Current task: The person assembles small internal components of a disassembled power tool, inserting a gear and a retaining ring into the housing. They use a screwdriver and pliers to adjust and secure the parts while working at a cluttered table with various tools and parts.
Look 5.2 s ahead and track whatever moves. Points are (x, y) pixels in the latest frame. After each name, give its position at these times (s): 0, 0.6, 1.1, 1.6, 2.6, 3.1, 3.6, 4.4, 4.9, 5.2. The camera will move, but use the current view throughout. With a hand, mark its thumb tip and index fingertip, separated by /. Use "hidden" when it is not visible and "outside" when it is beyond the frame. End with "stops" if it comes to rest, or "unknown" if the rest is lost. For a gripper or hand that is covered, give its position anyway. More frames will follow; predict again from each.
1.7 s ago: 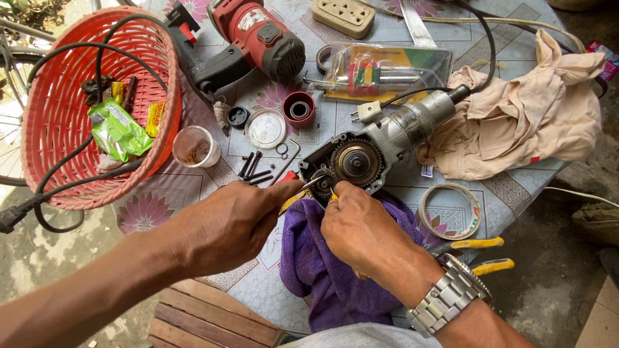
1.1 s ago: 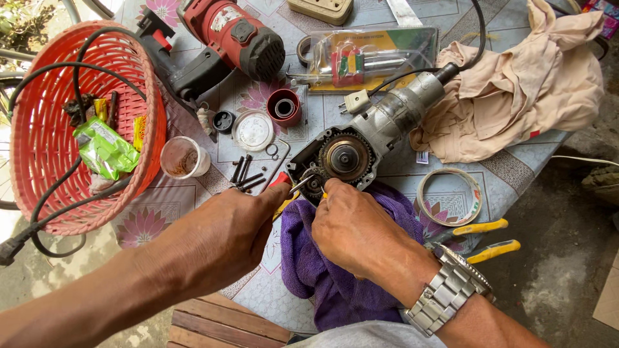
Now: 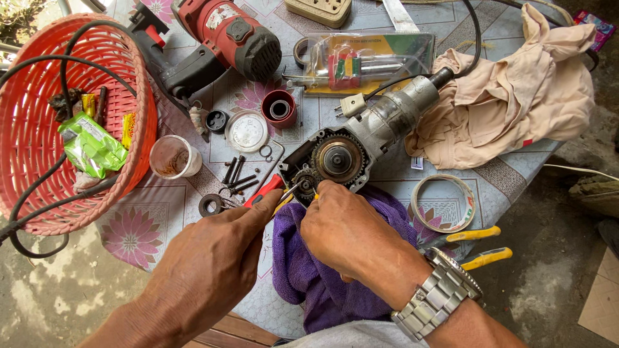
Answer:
metal screwdriver with dark handle: (280, 200) (255, 198) (253, 194) (248, 196) (253, 187) (252, 190) (253, 195) (257, 191) (266, 218) (265, 211)
left hand: (261, 235)/(277, 191) (243, 217)/(257, 191) (233, 216)/(251, 194) (230, 216)/(251, 189) (247, 192)/(256, 182) (239, 197)/(253, 180) (228, 210)/(241, 200) (234, 200)/(248, 191) (250, 236)/(260, 220) (248, 228)/(260, 218)
right hand: (348, 256)/(346, 242) (350, 255)/(348, 237) (326, 218)/(332, 226) (322, 233)/(337, 228) (333, 233)/(334, 221) (315, 206)/(323, 210) (315, 209)/(323, 211) (316, 205)/(324, 209) (315, 209)/(325, 211) (318, 210)/(327, 212)

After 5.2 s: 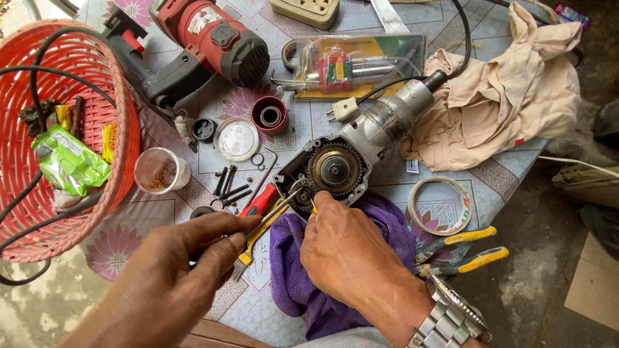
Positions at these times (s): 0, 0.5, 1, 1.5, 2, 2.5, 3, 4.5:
metal screwdriver with dark handle: (258, 226) (256, 212) (255, 203) (253, 192) (242, 191) (242, 225) (252, 228) (251, 203)
left hand: (241, 246)/(254, 233) (231, 234)/(243, 222) (224, 222)/(238, 203) (217, 202)/(240, 194) (205, 212)/(229, 197) (221, 245)/(242, 232) (237, 243)/(253, 230) (217, 227)/(234, 211)
right hand: (313, 222)/(323, 224) (316, 222)/(323, 222) (317, 229)/(322, 223) (316, 225)/(320, 210) (311, 217)/(320, 220) (308, 216)/(318, 223) (304, 216)/(318, 226) (313, 226)/(318, 207)

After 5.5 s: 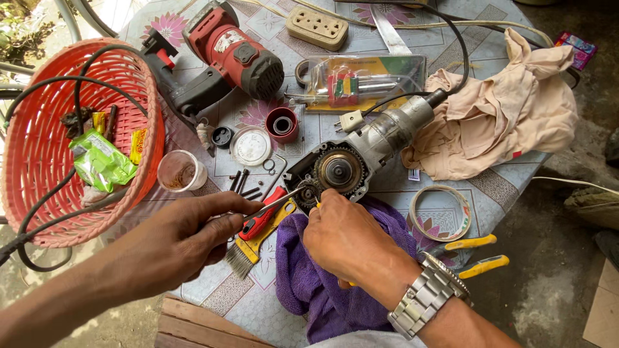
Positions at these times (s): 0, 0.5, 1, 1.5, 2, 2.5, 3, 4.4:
metal screwdriver with dark handle: (256, 214) (258, 223) (267, 213) (268, 208) (272, 210) (274, 204) (259, 208) (279, 202)
left hand: (248, 220)/(259, 220) (248, 232)/(262, 228) (253, 236)/(267, 221) (249, 235)/(263, 215) (213, 256)/(259, 210) (233, 249)/(265, 204) (234, 239)/(259, 205) (242, 248)/(269, 203)

